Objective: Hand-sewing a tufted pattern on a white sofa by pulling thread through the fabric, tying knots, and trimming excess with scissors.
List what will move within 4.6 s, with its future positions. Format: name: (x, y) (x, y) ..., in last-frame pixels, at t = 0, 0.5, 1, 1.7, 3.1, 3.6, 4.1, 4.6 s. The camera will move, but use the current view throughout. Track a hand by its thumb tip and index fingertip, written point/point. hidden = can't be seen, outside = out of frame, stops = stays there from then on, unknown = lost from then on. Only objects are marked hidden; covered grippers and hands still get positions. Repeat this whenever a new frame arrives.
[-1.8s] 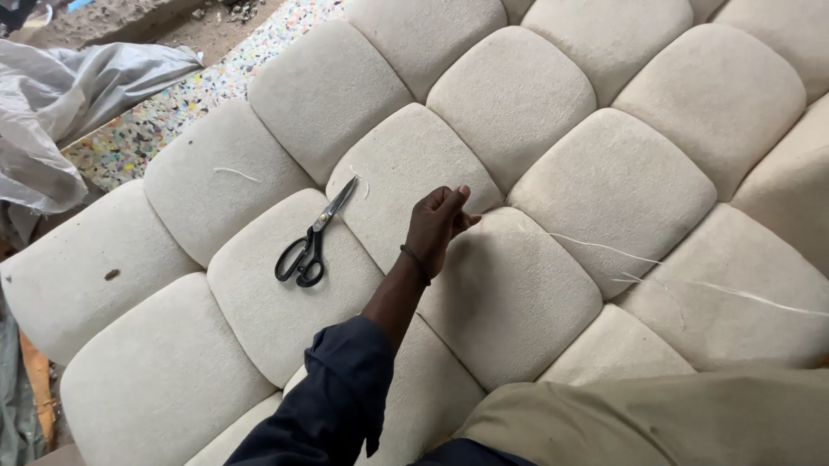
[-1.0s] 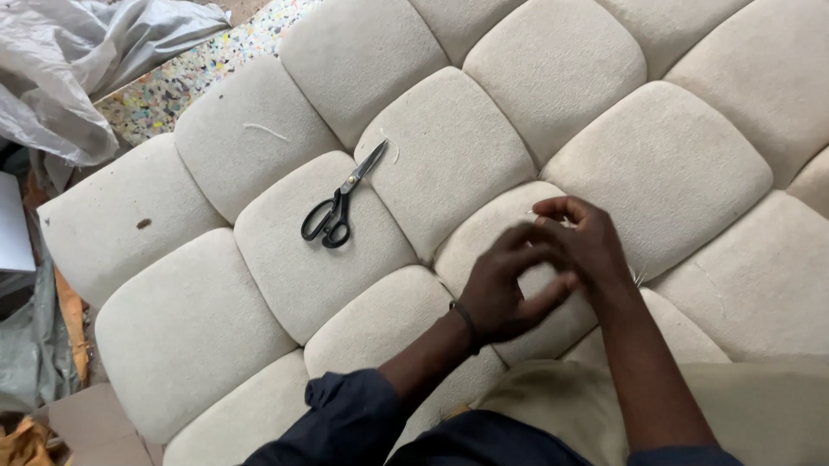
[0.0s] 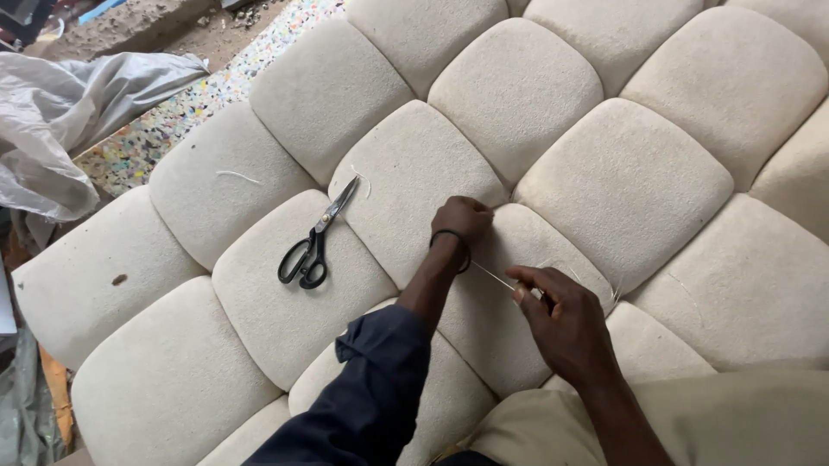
curved sewing needle: (503, 281) (493, 198) hidden hidden (558, 177) hidden hidden hidden
long white sewing thread: (482, 267) (504, 253) (505, 253) (509, 224) (521, 218) (597, 238) (616, 259) (606, 248)
left hand: (488, 216)/(490, 215) (500, 223)/(492, 221) (508, 189)/(506, 183) (497, 171)/(495, 164) (480, 190)/(476, 192) (461, 187)/(455, 189) stops
right hand: (521, 292)/(509, 267) (508, 187)/(518, 191) (519, 210)/(520, 209) (517, 201)/(521, 206) (567, 182)/(561, 180) (720, 229)/(713, 231) (769, 250)/(752, 233) (504, 211)/(505, 200)

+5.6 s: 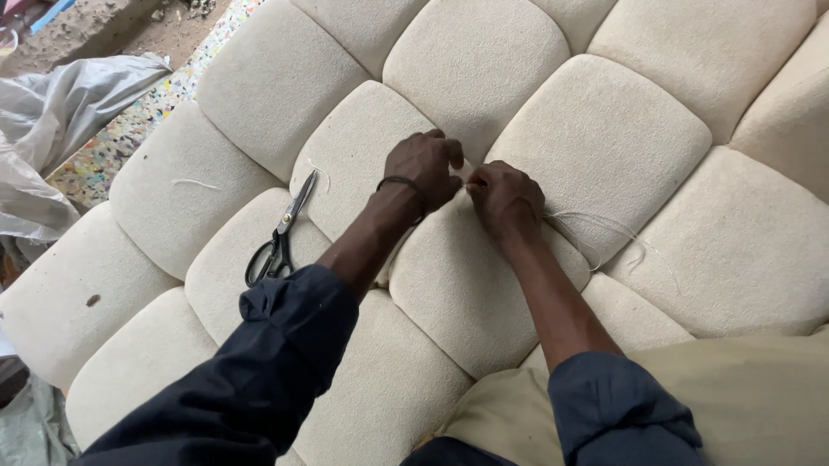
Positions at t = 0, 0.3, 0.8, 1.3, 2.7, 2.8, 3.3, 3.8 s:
left hand: (451, 178)/(456, 170) (441, 192)/(438, 196) (435, 182)/(437, 169) (433, 182)/(424, 187) (445, 195)/(442, 190) (444, 194)/(440, 190) (450, 190)/(445, 187) (451, 184)/(447, 185)
right hand: (475, 184)/(474, 188) (474, 185)/(473, 186) (475, 184)/(473, 186) (475, 185)/(476, 190) (476, 185)/(477, 191) (476, 185)/(477, 191) (472, 180)/(470, 180) (461, 193)/(452, 184)

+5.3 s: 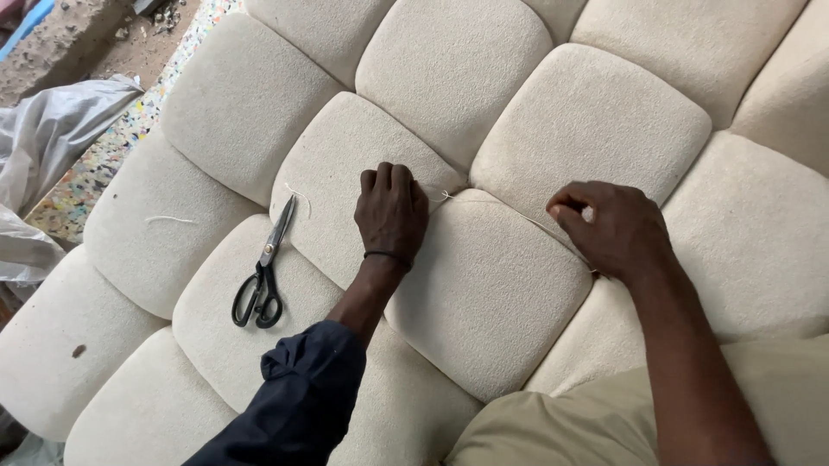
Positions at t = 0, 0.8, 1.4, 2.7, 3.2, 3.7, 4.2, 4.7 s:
long white sewing thread: (518, 215) (512, 211) (575, 215) (580, 210) (581, 213) (581, 210) (587, 207) (581, 214)
left hand: (411, 189)/(404, 188) (410, 189)/(406, 186) (411, 186)/(404, 186) (437, 181)/(433, 176) (431, 184)/(433, 172) (442, 187)/(442, 177) stops
right hand: (560, 212)/(554, 209) (541, 166)/(544, 164) (447, 190)/(451, 190) (450, 183)/(454, 190) (475, 194)/(464, 197) (470, 198)/(473, 201) (491, 194)/(476, 194) (465, 187)/(460, 185)

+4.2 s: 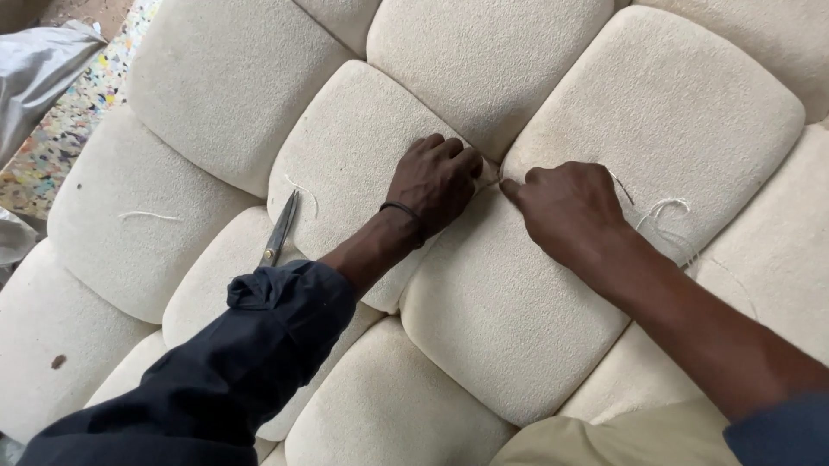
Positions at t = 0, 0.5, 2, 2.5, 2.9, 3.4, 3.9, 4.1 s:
long white sewing thread: (650, 217) (640, 225) (643, 224) (647, 226) (647, 226) (649, 227) (660, 227) (663, 229)
left hand: (470, 183)/(472, 168) (473, 182)/(473, 163) (475, 185)/(466, 183) (468, 178)/(465, 174) (474, 182)/(470, 171) (476, 176)/(477, 171) (479, 167)/(475, 170) (479, 164)/(475, 168)
right hand: (536, 199)/(513, 194) (501, 187)/(494, 183) (515, 194)/(514, 193) (518, 192)/(514, 194) (522, 191)/(516, 195) (534, 197)/(521, 204) (543, 213)/(540, 225) (547, 220)/(543, 235)

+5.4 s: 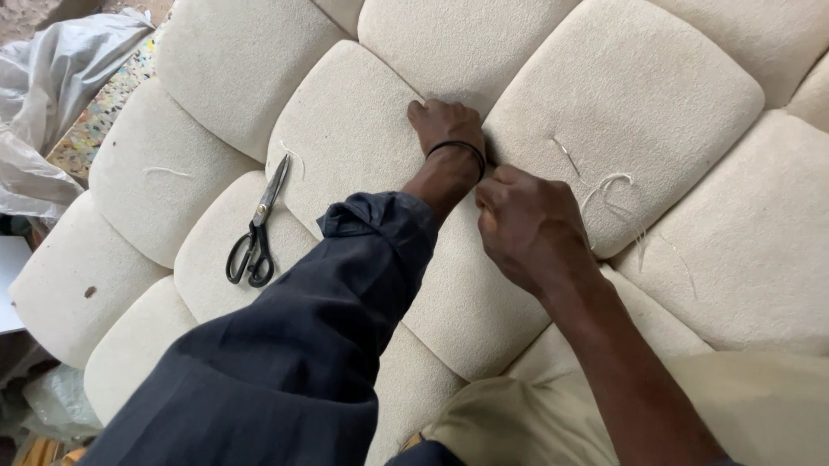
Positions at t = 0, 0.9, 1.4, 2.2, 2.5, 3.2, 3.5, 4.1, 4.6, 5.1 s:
black-handled scissors: (259, 221) (259, 221) (259, 221) (259, 221) (270, 235) (439, 286) (509, 262) (491, 250) (472, 214) (472, 223)
long white sewing thread: (593, 197) (594, 200) (591, 207) (582, 211) (582, 211) (582, 211) (582, 211) (589, 200) stops
left hand: (461, 128)/(461, 135) (462, 132)/(463, 138) (462, 126)/(461, 133) (356, 199)/(318, 162) (310, 195)/(284, 174) (406, 191)/(432, 198) (441, 171)/(454, 156) (466, 149)/(457, 150) (471, 147)/(471, 149) (470, 147)/(474, 144)
right hand: (493, 200)/(487, 214) (500, 230)/(496, 241) (497, 239)/(489, 242) (468, 247)/(466, 230) (453, 263)/(452, 248) (459, 321)/(445, 307) (485, 330)/(494, 312) (467, 291)/(505, 292) (447, 259)/(495, 264) (446, 261)/(496, 266)

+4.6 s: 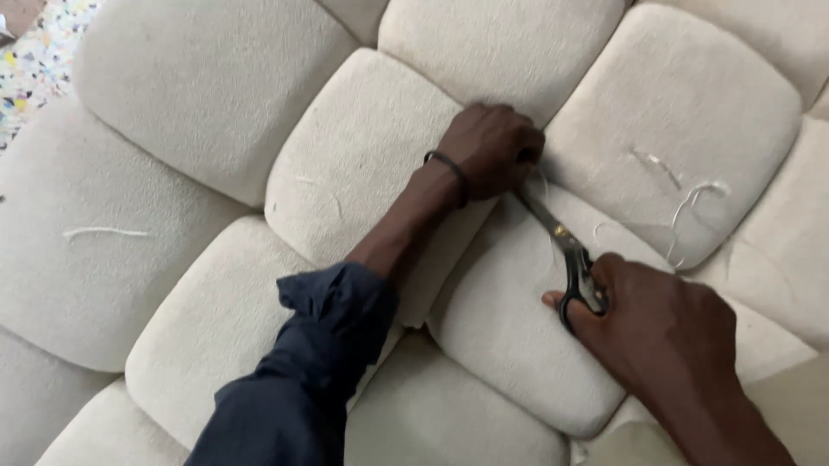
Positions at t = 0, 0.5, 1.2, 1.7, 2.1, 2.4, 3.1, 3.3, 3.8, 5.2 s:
black-handled scissors: (567, 243) (574, 255) (576, 239) (570, 223) (569, 226) (568, 227) (569, 226) (570, 228) (586, 239) (570, 217)
long white sewing thread: (677, 217) (678, 219) (679, 215) (680, 213) (679, 213) (678, 215) (681, 212) (682, 213) (682, 214) (688, 199)
right hand: (550, 300)/(600, 298) (551, 303)/(603, 300) (563, 301)/(602, 292) (562, 282)/(596, 274) (561, 285)/(596, 274) (557, 284)/(595, 274) (556, 282)/(596, 272) (556, 283)/(598, 275) (569, 294)/(628, 300) (560, 272)/(609, 269)

